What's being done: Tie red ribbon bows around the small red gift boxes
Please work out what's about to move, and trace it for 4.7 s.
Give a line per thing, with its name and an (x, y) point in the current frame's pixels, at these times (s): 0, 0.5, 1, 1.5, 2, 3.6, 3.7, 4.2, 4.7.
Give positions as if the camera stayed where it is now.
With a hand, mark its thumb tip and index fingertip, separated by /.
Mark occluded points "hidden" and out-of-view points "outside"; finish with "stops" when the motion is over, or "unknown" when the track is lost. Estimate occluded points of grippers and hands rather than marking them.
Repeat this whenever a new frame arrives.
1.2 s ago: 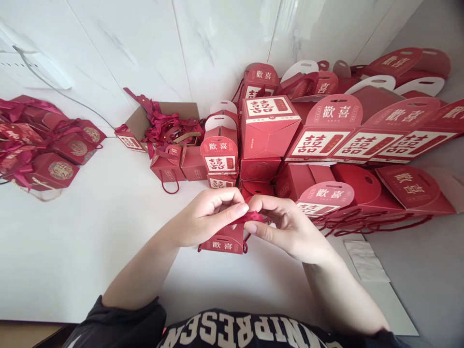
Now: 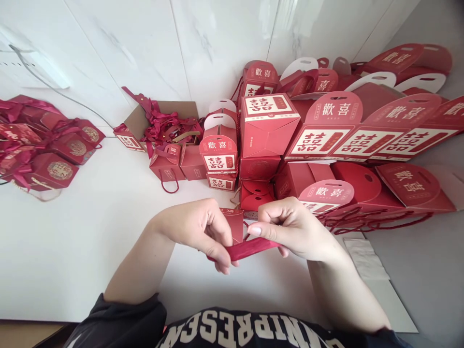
small red gift box: (232, 227) (232, 227) (232, 227) (232, 227) (232, 227) (232, 227) (232, 227) (226, 236) (229, 237)
red satin ribbon: (248, 248) (231, 254) (232, 254) (248, 224) (258, 232) (268, 280) (267, 276) (270, 273) (267, 257)
left hand: (233, 268)/(234, 271) (196, 283)/(190, 271) (140, 286)/(164, 265) (188, 215)/(194, 211) (260, 242)/(258, 239) (233, 245)/(216, 251) (249, 246)/(231, 254) (238, 250)/(233, 228) (205, 233)/(210, 243)
right hand: (248, 232)/(277, 241) (265, 253)/(274, 258) (291, 246)/(302, 257) (325, 246)/(338, 265) (264, 234)/(277, 247) unknown

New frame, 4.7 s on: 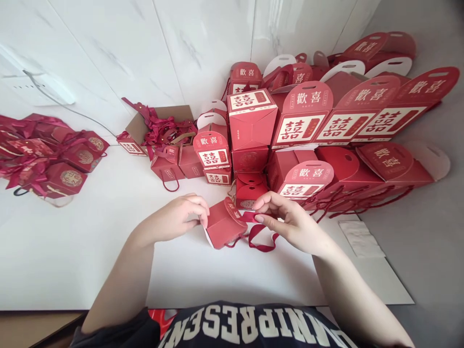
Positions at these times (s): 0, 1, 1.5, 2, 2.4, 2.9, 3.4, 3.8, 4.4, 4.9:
red satin ribbon: (257, 235) (254, 233) (251, 236) (247, 240) (256, 245) (252, 245) (252, 246) (254, 246) (223, 219) (225, 219)
left hand: (202, 221)/(207, 230) (226, 216)/(234, 212) (230, 208)/(233, 216) (208, 221)/(207, 227) (204, 226)/(198, 219) (201, 225)/(196, 220) (201, 226)/(198, 221) (201, 221)/(200, 232) (169, 230)/(171, 227) (208, 219)/(203, 234)
right hand: (257, 215)/(255, 211) (251, 213)/(248, 207) (245, 214)/(239, 207) (228, 215)/(226, 223) (216, 206)/(222, 217) (210, 214)/(212, 223) (208, 220)/(214, 228) (205, 222)/(213, 230) (256, 217)/(252, 218) (247, 209)/(246, 226)

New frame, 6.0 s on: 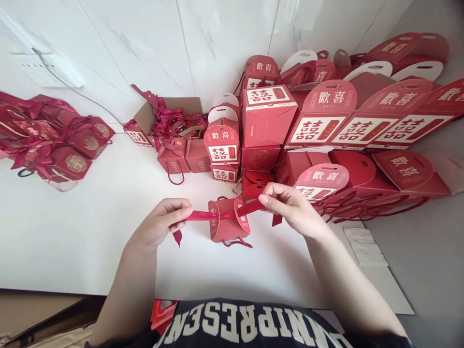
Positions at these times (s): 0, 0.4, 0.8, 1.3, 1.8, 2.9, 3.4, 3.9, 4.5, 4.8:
red satin ribbon: (228, 214) (230, 211) (242, 198) (245, 172) (238, 184) (241, 182) (241, 180) (239, 172) (235, 203) (234, 204)
left hand: (193, 209)/(182, 224) (198, 203)/(210, 199) (219, 165)/(230, 140) (246, 162)/(233, 169) (245, 157)/(227, 159) (231, 231)/(241, 212) (232, 228)/(238, 221) (236, 225)/(240, 221) (237, 225)/(236, 224) (237, 225)/(239, 222)
right hand: (260, 197)/(271, 207) (256, 178)/(268, 177) (266, 155)/(271, 158) (250, 167)/(249, 169) (242, 173)/(240, 180) (245, 167)/(250, 179) (247, 157)/(255, 174) (245, 144)/(249, 164) (247, 199)/(247, 209) (242, 212)/(239, 213)

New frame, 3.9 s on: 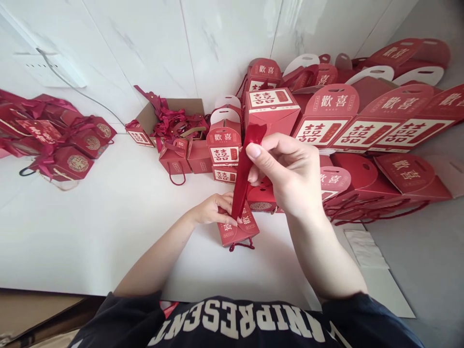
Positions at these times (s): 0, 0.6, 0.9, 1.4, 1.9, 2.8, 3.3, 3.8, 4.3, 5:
red satin ribbon: (244, 174) (237, 204) (236, 205) (234, 206) (237, 207) (238, 208) (242, 204) (244, 206) (229, 222) (214, 234)
left hand: (238, 226)/(242, 222) (239, 226)/(237, 225) (239, 226)/(241, 223) (239, 227)/(238, 225) (238, 226)/(240, 224) (239, 227)/(239, 225) (239, 226)/(240, 224) (239, 212)/(241, 218) (242, 215)/(225, 221) unknown
right hand: (251, 147)/(254, 165) (249, 200)/(249, 210) (244, 213)/(241, 214) (240, 213)/(240, 203) (246, 215)/(246, 211) (245, 210)/(245, 214) (249, 206)/(255, 205) (253, 210)/(258, 213) (191, 252)/(188, 254) (225, 209)/(223, 209)

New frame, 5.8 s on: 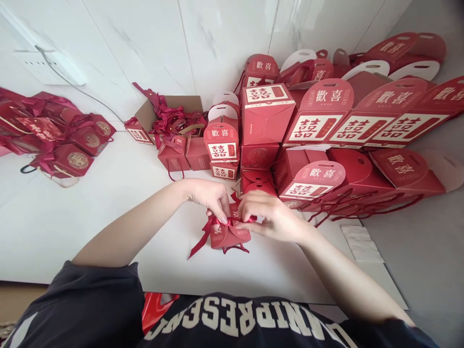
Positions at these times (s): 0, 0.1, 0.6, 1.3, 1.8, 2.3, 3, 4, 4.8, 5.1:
red satin ribbon: (214, 224) (214, 223) (216, 227) (217, 227) (216, 228) (217, 230) (218, 231) (238, 239) (237, 237) (236, 236)
left hand: (229, 225)/(228, 226) (228, 224)/(229, 225) (229, 226)/(231, 225) (230, 229)/(225, 227) (225, 227)/(232, 227) (226, 226)/(234, 226) (226, 222)/(233, 226) (228, 215)/(228, 220) stops
right hand: (239, 227)/(247, 226) (241, 236)/(246, 238) (243, 238)/(240, 242) (244, 212)/(239, 213) (241, 230)/(243, 236) (234, 243)/(233, 241) (241, 241)/(234, 236) (238, 215)/(232, 214) stops

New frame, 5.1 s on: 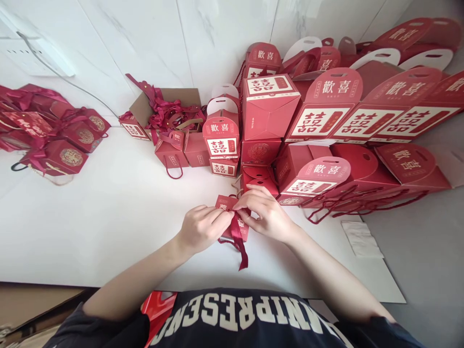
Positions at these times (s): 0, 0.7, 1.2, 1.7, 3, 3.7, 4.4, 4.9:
red satin ribbon: (237, 234) (237, 229) (235, 229) (233, 228) (237, 212) (228, 219) (232, 220) (233, 218)
left hand: (228, 214)/(227, 221) (230, 215)/(229, 221) (230, 215)/(229, 220) (228, 214)/(229, 219) (226, 216)/(232, 216) (215, 221)/(205, 230) (217, 234)/(227, 221) (225, 228)/(229, 213)
right hand: (241, 211)/(235, 211) (249, 208)/(239, 199) (244, 212)/(235, 201) (241, 210)/(234, 203) (240, 211)/(241, 210) (242, 208)/(240, 207) (243, 208)/(242, 210) (244, 211)/(243, 213)

